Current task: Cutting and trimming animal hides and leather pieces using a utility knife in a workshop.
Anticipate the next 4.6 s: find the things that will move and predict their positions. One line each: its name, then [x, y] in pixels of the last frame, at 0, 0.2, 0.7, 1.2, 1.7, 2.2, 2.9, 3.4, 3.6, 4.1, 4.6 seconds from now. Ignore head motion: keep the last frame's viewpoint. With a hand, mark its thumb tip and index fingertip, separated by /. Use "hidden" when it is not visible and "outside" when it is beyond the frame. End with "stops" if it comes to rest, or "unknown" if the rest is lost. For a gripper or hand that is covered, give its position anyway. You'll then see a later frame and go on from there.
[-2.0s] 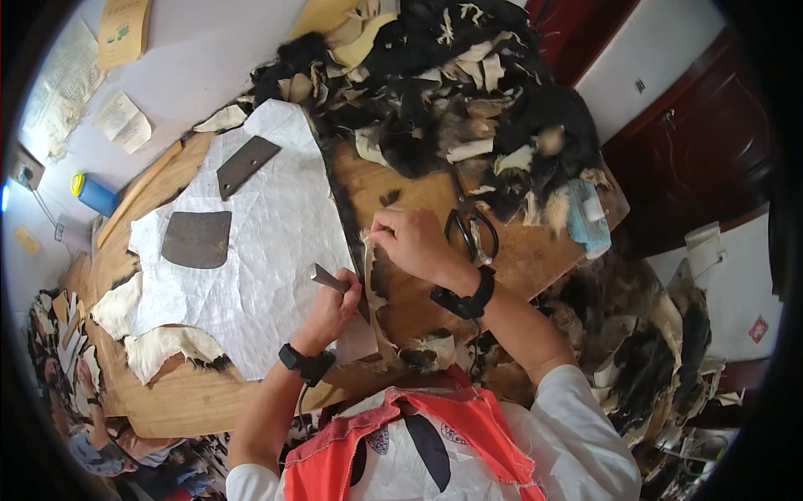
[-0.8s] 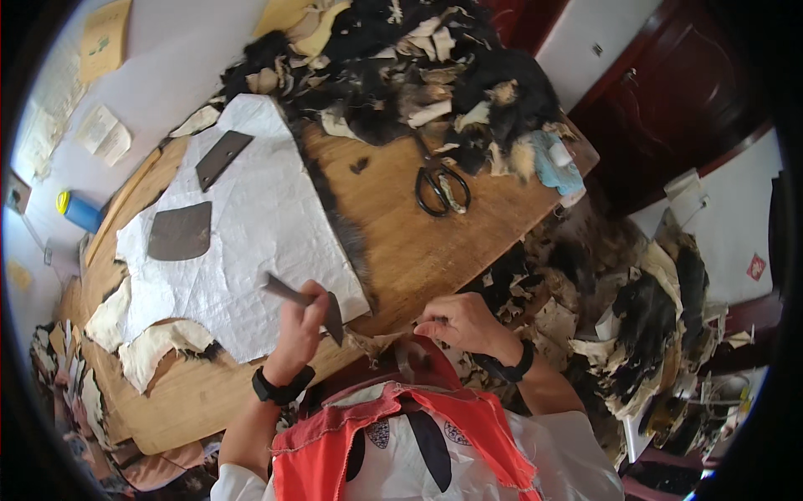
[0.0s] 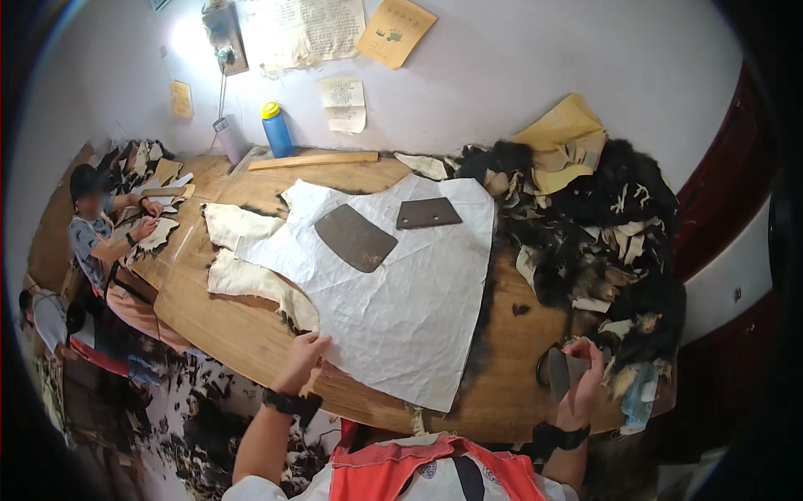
flat metal leather knife: [565, 369] [561, 373] [560, 370] [419, 400] [474, 359] [454, 389] [395, 305] [413, 347] [423, 362] [480, 344] [490, 349]
white and orange paper pattern: [383, 282] [390, 281] [413, 247] [406, 248] stops
ragged narrow hide strip: [417, 422] [417, 422] [417, 422] [417, 422] [429, 370] [413, 393] [404, 383] [396, 383] [390, 383] [265, 420] hidden
left hand: [325, 333]/[311, 324] [352, 267]/[359, 268] [410, 284]/[407, 276] [340, 355]/[340, 336] [374, 278]/[383, 273] [330, 290]/[332, 307] [376, 334]/[372, 333] [372, 344]/[367, 344] [354, 347]/[351, 347] [246, 405]/[241, 401] [439, 418]/[443, 401]
right hand: [593, 343]/[577, 349] [589, 343]/[574, 354] [567, 343]/[564, 353] [426, 405]/[433, 392] [458, 379]/[464, 380] [450, 392]/[453, 396] [381, 320]/[380, 318] [405, 360]/[398, 353] [413, 378]/[407, 371] [472, 342]/[456, 341] [483, 340]/[468, 344]

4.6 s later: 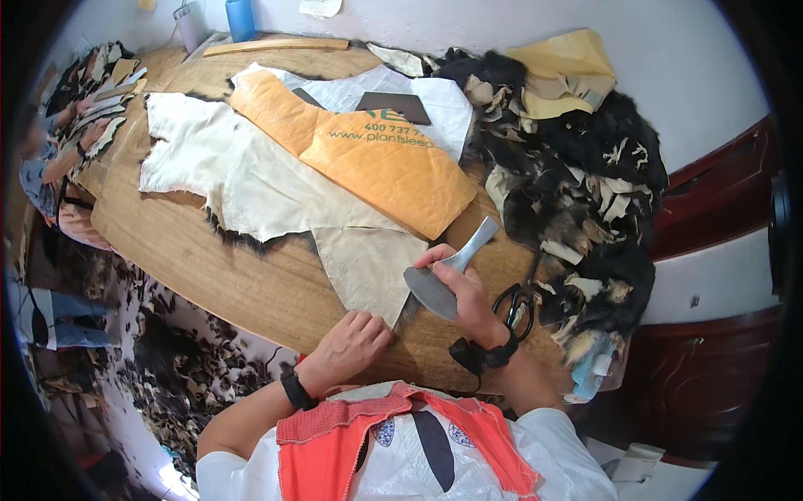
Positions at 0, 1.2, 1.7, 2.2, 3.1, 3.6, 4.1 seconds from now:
flat metal leather knife: [443, 278] [335, 195] [355, 195] [355, 219] [357, 203] [360, 206] [363, 215]
left hand: [376, 350]/[381, 330] [302, 239]/[305, 232] [309, 240]/[312, 232] [319, 237]/[318, 232] [278, 159]/[264, 131] [212, 145]/[198, 132] [198, 153]/[177, 137]
right hand: [436, 265]/[418, 266] [318, 201]/[316, 197] [333, 200]/[331, 192] [341, 230]/[331, 218] [340, 217]/[339, 217] [342, 210]/[339, 206] [343, 220]/[338, 213]

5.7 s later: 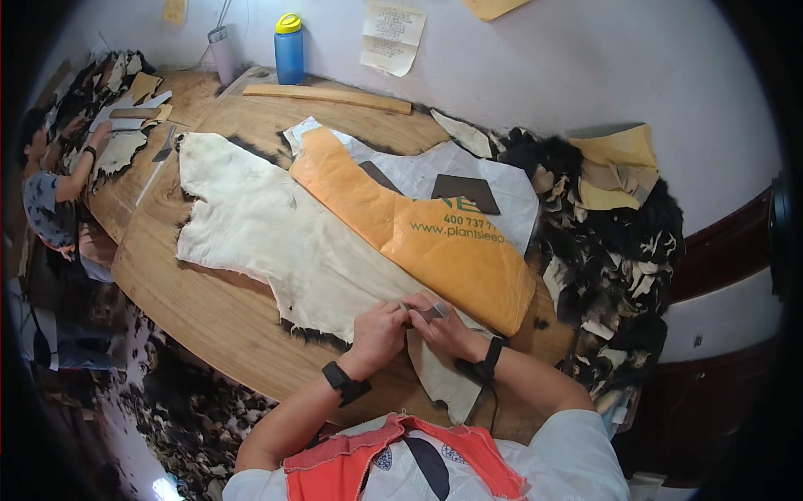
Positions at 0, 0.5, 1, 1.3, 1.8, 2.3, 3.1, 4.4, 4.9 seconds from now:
flat metal leather knife: [430, 313] [435, 314] [418, 258] [408, 226] [403, 223] [407, 217] [398, 221] [402, 209] [400, 210]
large cream hide with black fur: [282, 240] [289, 241] [290, 218] [282, 211] stops
left hand: [403, 324]/[406, 321] [404, 327]/[405, 323] [399, 319]/[402, 315] [407, 309]/[405, 306] [399, 309]/[393, 309] [378, 328]/[375, 327] [325, 369]/[329, 363] [218, 390]/[199, 376] [148, 423]/[137, 433]
right hand: [411, 316]/[406, 301] [415, 316]/[409, 307] [394, 255]/[383, 250] [387, 240]/[382, 240] [385, 235]/[381, 236] [389, 231]/[384, 231] [372, 230]/[365, 230] [385, 227]/[380, 224] [385, 229]/[379, 227]

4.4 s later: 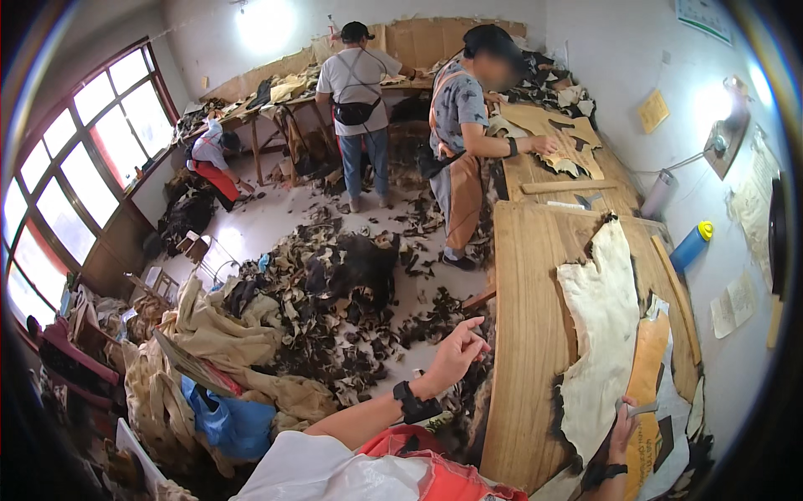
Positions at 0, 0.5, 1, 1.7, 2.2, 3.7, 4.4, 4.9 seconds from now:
flat metal leather knife: [640, 410] [639, 409] [639, 410] [641, 412] [639, 409] [628, 409] [622, 414] [618, 419]
large cream hide with black fur: [600, 326] [600, 326] [600, 326] [600, 326] [600, 326] [581, 333] stops
left hand: [478, 340]/[480, 318] [406, 270]/[378, 253] [457, 325]/[449, 299] [462, 344]/[455, 316] [477, 353]/[480, 334] [578, 423]/[593, 415] [592, 409]/[596, 409] [595, 402]/[599, 403]
right hand: [624, 407]/[622, 403] [623, 408]/[621, 403] [624, 407]/[621, 402] [626, 407]/[622, 404] [624, 407]/[621, 403] [621, 403]/[617, 399] [613, 404]/[615, 398] [607, 406]/[612, 398]

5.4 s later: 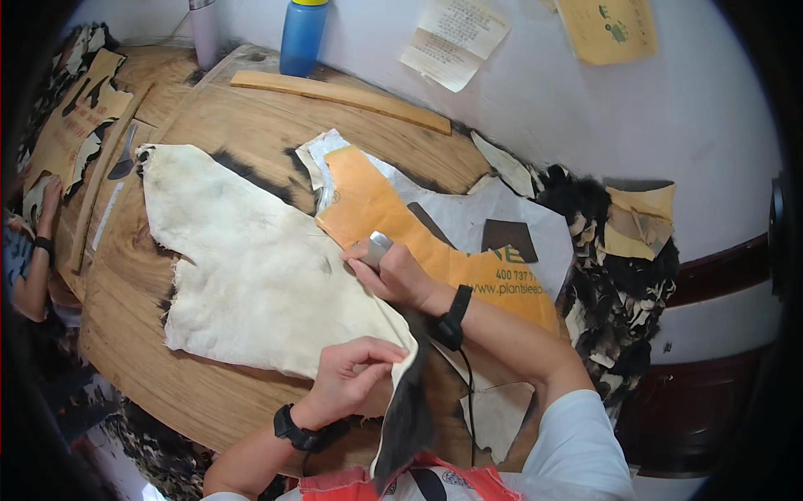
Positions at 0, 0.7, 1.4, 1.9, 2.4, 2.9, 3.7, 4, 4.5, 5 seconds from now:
flat metal leather knife: [375, 253] [312, 196] [280, 179] [247, 152] [241, 147] [457, 189] [508, 379] [505, 376] [522, 424] [539, 395]
large cream hide with black fur: [270, 276] [262, 272] [250, 267] [248, 269] [236, 265] [274, 290] [281, 308] stops
small cream hide offcut: hidden hidden hidden hidden hidden hidden [482, 430] [482, 430] [513, 450] [594, 354]
left hand: [387, 366]/[398, 359] [375, 386]/[387, 383] [354, 404]/[360, 405] [358, 422]/[367, 421] [348, 433]/[360, 435] [406, 402]/[403, 365] [448, 390]/[445, 380] [460, 384]/[457, 380] [503, 437]/[500, 438] [566, 440]/[581, 410]
right hand: [354, 265]/[345, 257] [300, 214]/[298, 212] [270, 193]/[272, 193] [247, 175]/[255, 180] [235, 168]/[244, 172] [461, 151]/[421, 157] [480, 386]/[469, 378] [479, 382]/[466, 375] [499, 430]/[495, 425] [529, 403]/[528, 384]

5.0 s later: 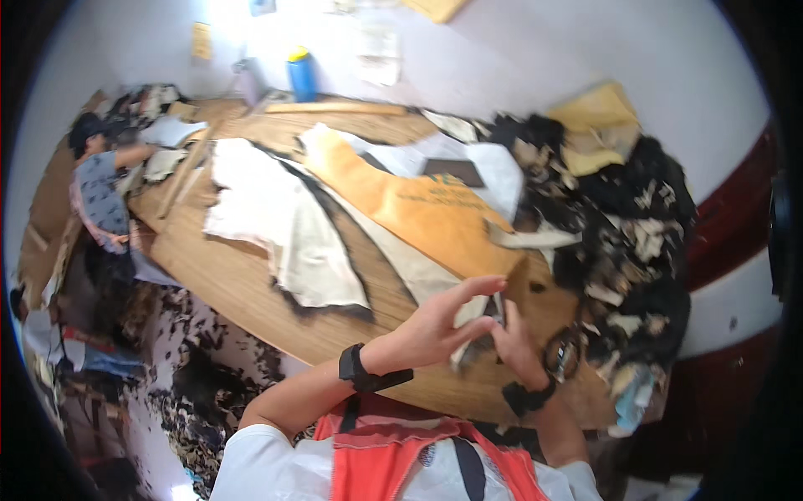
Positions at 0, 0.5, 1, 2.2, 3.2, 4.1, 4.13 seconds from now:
flat metal leather knife: [498, 309] [514, 338] [514, 338] [514, 338] [514, 338] [531, 296] [532, 296]
large cream hide with black fur: [282, 225] [287, 220] [315, 277] [347, 282] [356, 302] [348, 280] [348, 280]
left hand: [488, 323]/[499, 280] [242, 239]/[241, 216] [256, 281]/[274, 261] [311, 184]/[302, 178] [321, 226]/[327, 193] [318, 144]/[323, 147] [314, 149]/[320, 150]
right hand: [495, 324]/[496, 307] [409, 306]/[422, 299] [460, 375]/[466, 381] [421, 298]/[428, 315] [478, 380]/[484, 386] [532, 308]/[541, 300] [535, 310]/[543, 304]

